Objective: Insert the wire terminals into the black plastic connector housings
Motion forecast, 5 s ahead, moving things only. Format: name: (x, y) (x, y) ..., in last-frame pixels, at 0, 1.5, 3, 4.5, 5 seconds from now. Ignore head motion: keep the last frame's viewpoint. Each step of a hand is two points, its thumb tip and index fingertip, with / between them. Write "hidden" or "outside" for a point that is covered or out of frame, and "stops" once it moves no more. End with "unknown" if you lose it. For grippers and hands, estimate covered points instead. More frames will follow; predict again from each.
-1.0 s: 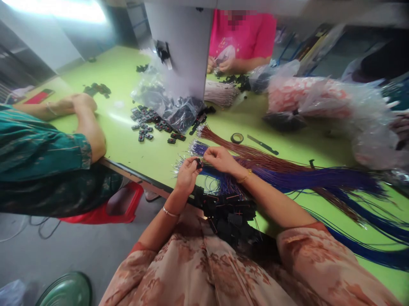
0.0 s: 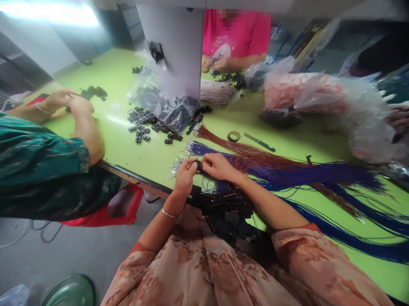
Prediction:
black connector housing: (168, 142) (163, 145) (192, 164) (195, 160) (193, 158)
purple wire with terminal: hidden hidden hidden (210, 148) (195, 149)
left hand: (199, 163)/(196, 160) (165, 147)/(165, 144) (191, 162)/(191, 156) (196, 158)/(194, 154) (193, 159)/(191, 155)
right hand: (203, 165)/(206, 169) (205, 159)/(206, 162) (196, 166)/(202, 170) (212, 147)/(212, 147) (195, 149)/(197, 153)

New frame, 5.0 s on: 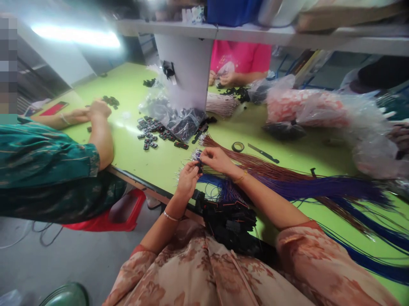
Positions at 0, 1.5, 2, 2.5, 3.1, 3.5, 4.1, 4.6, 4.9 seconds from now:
black connector housing: (199, 167) (201, 169) (201, 169) (202, 168) (202, 169) (204, 170) (212, 178) hidden hidden
brown wire with terminal: hidden hidden (216, 146) (206, 142) (207, 167) (208, 170) (218, 176) hidden hidden
left hand: (199, 167)/(197, 163) (202, 169)/(199, 165) (202, 170)/(199, 166) (203, 169)/(200, 164) (202, 167)/(201, 163) (204, 168)/(202, 164) (218, 180)/(218, 174) (236, 192)/(243, 187) (180, 150)/(185, 146)
right hand: (201, 158)/(203, 161) (216, 148)/(216, 149) (217, 148)/(218, 149) (208, 143)/(207, 146) (210, 167)/(212, 169) (209, 170)/(209, 171) (215, 163)/(214, 168) (208, 169)/(208, 170) (210, 171)/(211, 171)

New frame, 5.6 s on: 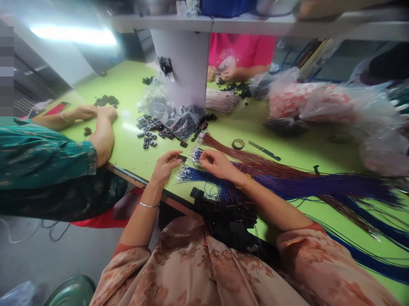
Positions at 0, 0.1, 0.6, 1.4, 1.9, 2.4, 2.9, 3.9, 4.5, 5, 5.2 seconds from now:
black connector housing: (182, 158) (186, 160) (192, 163) (195, 167) (194, 173) (193, 170) (199, 165) (204, 167) (203, 167) (204, 166) (204, 163)
blue wire with terminal: (199, 162) (197, 162) (198, 164) (198, 169) (199, 171) hidden hidden hidden hidden hidden hidden
purple wire with terminal: hidden hidden hidden hidden hidden (212, 155) (205, 164) (207, 168) hidden hidden hidden
brown wire with terminal: hidden hidden hidden hidden hidden hidden hidden hidden (205, 139) (207, 139) (209, 150)
left hand: (183, 160)/(181, 152) (186, 164)/(184, 153) (191, 163)/(192, 157) (196, 168)/(195, 161) (196, 175)/(195, 168) (194, 171)/(193, 165) (200, 165)/(199, 160) (206, 167)/(203, 162) (205, 166)/(202, 162) (205, 166)/(202, 162) (205, 163)/(203, 159)
right hand: (203, 163)/(203, 165) (200, 163)/(201, 165) (201, 165)/(203, 168) (199, 170)/(203, 174) (203, 165)/(204, 170) (214, 154)/(214, 155) (208, 165)/(208, 167) (208, 168)/(209, 171) (207, 145)/(207, 146) (208, 140)/(207, 141) (211, 150)/(211, 151)

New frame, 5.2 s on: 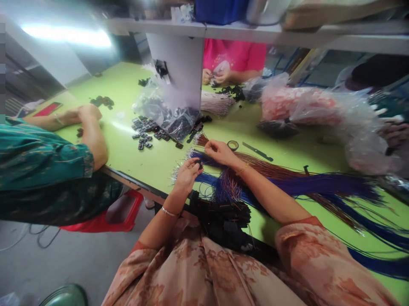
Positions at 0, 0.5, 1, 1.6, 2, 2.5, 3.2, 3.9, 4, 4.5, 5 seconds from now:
black connector housing: hidden hidden (180, 145) (180, 145) (180, 145) (180, 144) (180, 159) (186, 165) (187, 165) (190, 167) (192, 172)
brown wire with terminal: (204, 151) (205, 160) (203, 162) (211, 163) hidden hidden hidden hidden hidden hidden hidden
blue wire with terminal: hidden hidden hidden hidden hidden hidden (195, 164) (194, 166) (194, 168) (194, 170) (195, 173)
left hand: (200, 164)/(198, 160) (199, 163)/(198, 158) (202, 163)/(199, 159) (210, 168)/(208, 161) (264, 229)/(262, 218) (182, 147)/(185, 145) (187, 163)/(184, 154) (186, 166)/(184, 161) (188, 167)/(187, 162) (190, 167)/(188, 163) (194, 170)/(188, 167)
right hand: (206, 151)/(206, 152) (205, 160)/(207, 163) (204, 162)/(205, 164) (209, 157)/(208, 164) (205, 164)/(204, 166) (203, 169)/(202, 168) (198, 165)/(199, 166) (197, 167)/(197, 169) (197, 169)/(198, 170) (197, 170)/(200, 173) (196, 173)/(198, 176)

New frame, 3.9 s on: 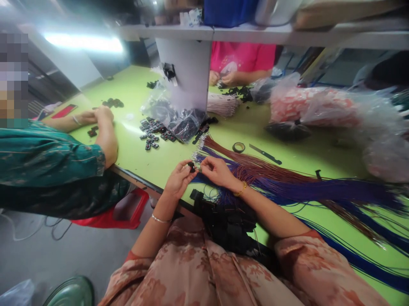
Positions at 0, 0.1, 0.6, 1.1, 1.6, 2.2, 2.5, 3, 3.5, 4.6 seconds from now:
black connector housing: (191, 166) (193, 166) (195, 168) (197, 173) (197, 174) (197, 172) (197, 171) stops
purple wire with terminal: hidden hidden hidden hidden hidden hidden hidden (200, 153) (204, 168) (202, 171)
left hand: (192, 167)/(190, 162) (194, 167)/(192, 163) (195, 168)/(193, 164) (199, 171)/(194, 168) (199, 171)/(195, 169) (199, 169)/(195, 167) stops
right hand: (203, 168)/(203, 170) (202, 170)/(204, 172) (202, 171)/(205, 174) (201, 174)/(203, 177) (213, 160)/(212, 161) (214, 156)/(219, 158) (215, 155)/(217, 157) (201, 154)/(202, 156) (206, 170)/(207, 172) (205, 172)/(205, 173)

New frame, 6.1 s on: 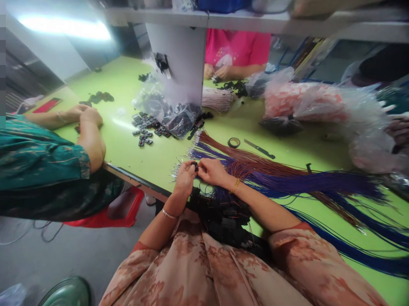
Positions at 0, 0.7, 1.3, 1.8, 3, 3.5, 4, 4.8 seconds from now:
purple wire with terminal: hidden (215, 151) (198, 151) (201, 165) (200, 166) (199, 166) (199, 165) hidden
right hand: (200, 170)/(200, 172) (217, 148)/(217, 149) (200, 155)/(200, 156) (202, 166)/(205, 168) (201, 168)/(202, 169) (201, 169)/(201, 170) (201, 169)/(200, 169) (214, 148)/(212, 147)

